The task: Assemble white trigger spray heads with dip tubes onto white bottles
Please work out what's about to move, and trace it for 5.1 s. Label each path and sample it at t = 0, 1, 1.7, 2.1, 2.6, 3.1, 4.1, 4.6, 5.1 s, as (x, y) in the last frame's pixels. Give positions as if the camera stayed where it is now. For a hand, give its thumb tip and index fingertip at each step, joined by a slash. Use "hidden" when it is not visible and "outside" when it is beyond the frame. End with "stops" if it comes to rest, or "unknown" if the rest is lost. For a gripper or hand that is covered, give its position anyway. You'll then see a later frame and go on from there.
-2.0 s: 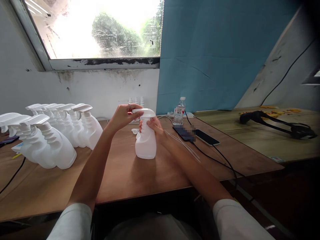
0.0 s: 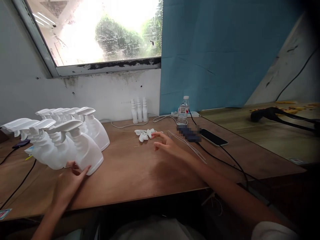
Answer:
white spray bottle with trigger head: (87, 151) (79, 152) stops
white plastic bottle: (134, 112) (134, 112) (134, 107) (128, 109) (126, 116) (126, 116) (127, 120) stops
white plastic bottle: (139, 111) (139, 111) (139, 111) (137, 112) (135, 119) stops
white plastic bottle: (145, 111) (145, 111) (145, 106) (144, 110) (145, 116) (146, 117) stops
small white gasket ring: hidden (161, 133) (161, 133) (161, 133) hidden hidden (161, 134) (153, 138) (149, 138)
left hand: (91, 165)/(79, 168) (141, 125)/(139, 123) (142, 117)/(138, 116) (137, 120)/(132, 118) (135, 128)/(131, 126) (136, 129)/(133, 128) (145, 143)/(147, 135) (145, 143)/(148, 136) (148, 144)/(149, 138)
right hand: (154, 143)/(151, 135) (148, 123)/(146, 119) (143, 118)/(142, 116) (145, 119)/(142, 118) (150, 126)/(147, 127) unknown

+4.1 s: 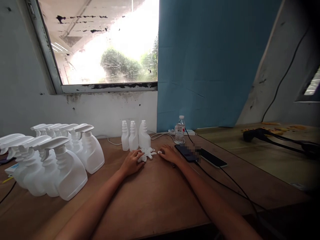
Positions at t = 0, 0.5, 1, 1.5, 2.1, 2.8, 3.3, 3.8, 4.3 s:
small white gasket ring: (159, 153) (151, 157) (147, 158) hidden hidden hidden hidden hidden hidden
left hand: (143, 162)/(145, 154) (143, 163)/(146, 156) (146, 164)/(147, 158) (145, 165)/(146, 159) (145, 165)/(145, 156) (145, 165)/(145, 161) (146, 164)/(146, 161) (147, 165)/(145, 162) (147, 165)/(146, 158)
right hand: (160, 152)/(159, 152) (151, 157)/(148, 154) (148, 160)/(144, 157) (147, 161)/(147, 163) (148, 162)/(145, 161) (147, 161)/(145, 162) (146, 162)/(145, 161) (148, 163)/(142, 163) (147, 163)/(147, 162)

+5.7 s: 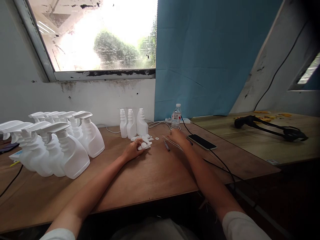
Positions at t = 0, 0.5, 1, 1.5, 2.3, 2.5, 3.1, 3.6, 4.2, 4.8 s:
white trigger spray head: (144, 145) (144, 147) (144, 145) (143, 146) (143, 146) (144, 146) (143, 145) (143, 146) (143, 140) (154, 131)
thin white dip tube: hidden (177, 144) (152, 130) (158, 123) (146, 126) (145, 126) (149, 128) (143, 129) (127, 120) (137, 111)
left hand: (144, 150)/(143, 143) (145, 151)/(145, 147) (145, 149)/(144, 145) (144, 149)/(145, 146) (144, 149)/(146, 146) (144, 150)/(146, 146) (144, 149)/(146, 145) (145, 149)/(145, 148) (141, 143)/(141, 140) (124, 132)/(118, 128)
right hand: (167, 137)/(169, 138) (175, 139)/(175, 139) (152, 136)/(152, 135) (148, 136)/(147, 139) (144, 140)/(144, 144) (144, 139)/(145, 143) (144, 140)/(145, 143) (143, 140)/(145, 144) (147, 136)/(148, 132) (153, 132)/(154, 133)

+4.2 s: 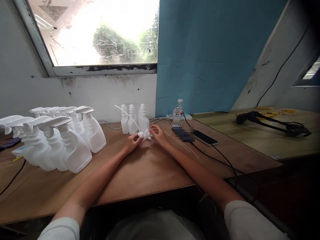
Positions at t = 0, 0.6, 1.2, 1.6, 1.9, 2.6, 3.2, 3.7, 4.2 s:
white plastic bottle: (125, 121) (125, 120) (117, 121) (117, 121) (118, 121) (141, 132) (155, 139) stops
white trigger spray head: (145, 135) (156, 126) (163, 122) (161, 123) (161, 124) (173, 115) (158, 109) (155, 110) (153, 110)
thin white dip tube: (129, 115) (139, 106) (142, 108) (140, 114) (140, 114) (163, 122) hidden hidden hidden
left hand: (143, 138)/(143, 136) (125, 128)/(119, 124) (116, 132)/(113, 126) (115, 133)/(113, 125) (114, 133)/(113, 125) (134, 139)/(133, 132) (151, 147)/(151, 140) (151, 149)/(151, 141) (151, 146)/(151, 137)
right hand: (149, 132)/(150, 128) (155, 128)/(156, 128) (163, 124)/(163, 122) (161, 126)/(161, 124) (161, 126)/(162, 124) (176, 115)/(175, 115) (161, 115)/(158, 113) (159, 116)/(155, 115) (158, 117)/(155, 116)

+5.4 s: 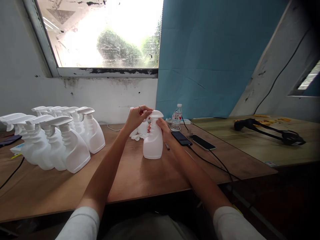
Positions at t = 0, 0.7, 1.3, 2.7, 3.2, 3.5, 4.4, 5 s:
white plastic bottle: (153, 143) (154, 143) (155, 147) (104, 137) stops
white trigger spray head: (155, 115) (156, 115) (155, 117) (97, 112) stops
white trigger spray head: (136, 137) (136, 137) (136, 137) (136, 137) (137, 140) (139, 142) (143, 146) (143, 145)
small white gasket ring: hidden hidden hidden (157, 138) (151, 144) (150, 146) (145, 143) hidden
left hand: (151, 111)/(153, 112) (153, 111)/(152, 113) (149, 148)/(148, 136) (133, 150)/(136, 144) (137, 144)/(138, 138) (140, 146)/(141, 141) (145, 149)/(145, 145) (144, 148)/(144, 139)
right hand: (154, 121)/(152, 119) (154, 123)/(152, 121) (151, 131)/(148, 126) (160, 138)/(155, 136) (152, 145)/(151, 145) (150, 147)/(149, 147) (147, 145)/(144, 145) (147, 146)/(145, 145)

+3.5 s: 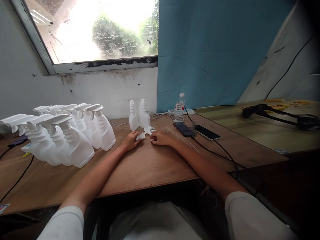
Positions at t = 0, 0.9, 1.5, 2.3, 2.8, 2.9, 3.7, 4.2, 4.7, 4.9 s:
thin white dip tube: hidden hidden hidden hidden hidden hidden (180, 139) (172, 124) (161, 115) (160, 116)
small white gasket ring: (152, 139) (146, 137) hidden hidden hidden hidden hidden hidden hidden hidden
right hand: (152, 141)/(151, 140) (148, 139)/(146, 139) (149, 139)/(146, 138) (147, 140)/(146, 140) (147, 139)/(144, 137) (148, 140)/(144, 137) unknown

